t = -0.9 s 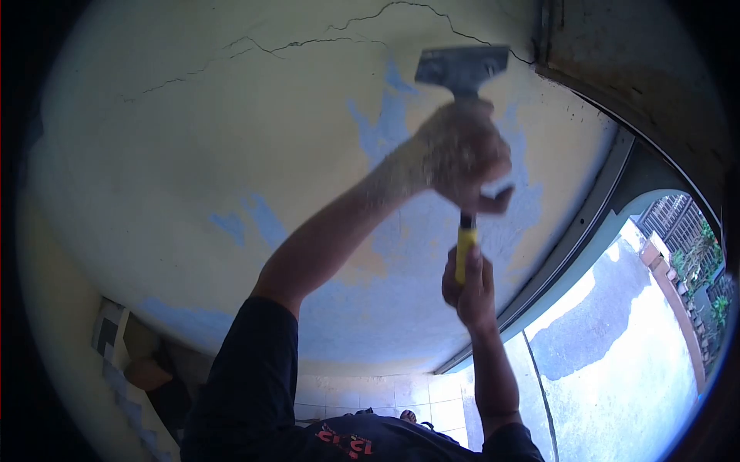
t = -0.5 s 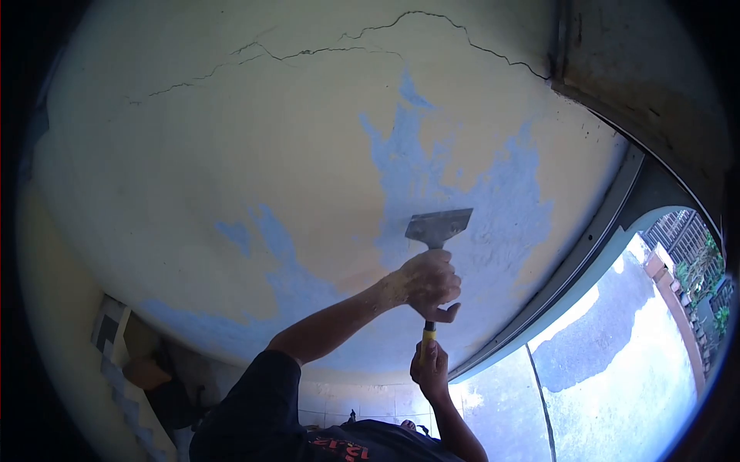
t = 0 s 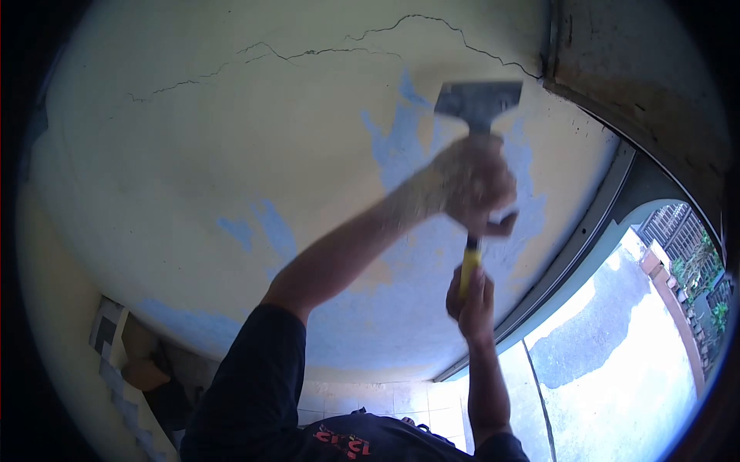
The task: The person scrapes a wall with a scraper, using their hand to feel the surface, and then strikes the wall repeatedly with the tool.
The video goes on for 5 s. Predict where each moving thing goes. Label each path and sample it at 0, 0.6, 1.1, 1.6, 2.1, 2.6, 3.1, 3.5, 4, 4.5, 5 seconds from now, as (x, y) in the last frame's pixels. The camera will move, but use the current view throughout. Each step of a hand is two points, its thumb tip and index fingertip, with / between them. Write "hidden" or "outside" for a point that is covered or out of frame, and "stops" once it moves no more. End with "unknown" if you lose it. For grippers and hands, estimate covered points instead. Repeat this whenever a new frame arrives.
metal scraper with yellow handle: (473, 241) (442, 257) (430, 321) (461, 218) (438, 297) (485, 180) (440, 260) (470, 219) (450, 197) (424, 280) (411, 163)
left hand: (499, 221)/(478, 208) (467, 234)/(451, 223) (456, 299)/(438, 288) (488, 194)/(470, 182) (463, 276)/(447, 264) (506, 152)/(487, 141) (466, 233)/(448, 220) (500, 187)/(478, 171) (483, 170)/(462, 156) (449, 253)/(431, 240) (422, 123)/(413, 105)
right hand: (480, 272)/(454, 289) (449, 278)/(430, 297) (437, 336)/(419, 353) (468, 249)/(443, 269) (446, 316)/(427, 334) (497, 222)/(467, 248) (444, 279)/(425, 300) (478, 252)/(449, 273) (456, 230)/(430, 251) (433, 300)/(414, 321) (424, 205)/(413, 240)

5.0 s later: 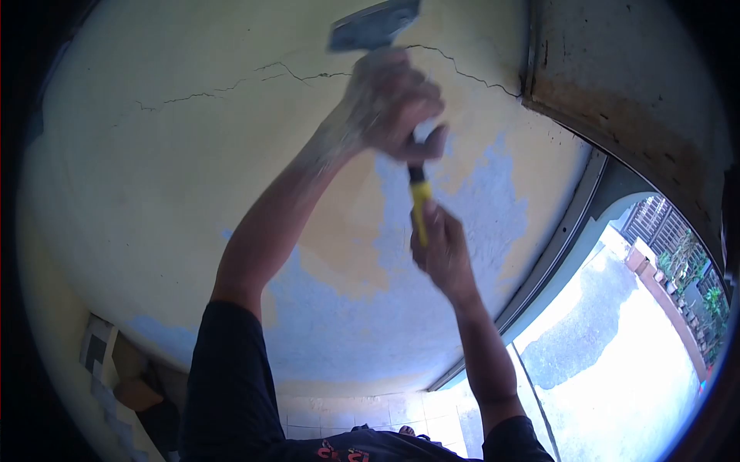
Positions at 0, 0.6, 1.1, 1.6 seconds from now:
metal scraper with yellow handle: (415, 172) (398, 408) (435, 416) (422, 422)
left hand: (424, 139)/(417, 124) (279, 396)/(296, 399) (250, 411)/(255, 413) (297, 416)/(306, 421)
right hand: (427, 207)/(417, 238) (401, 428)/(409, 432) (435, 425)/(424, 437) (423, 432)/(414, 442)

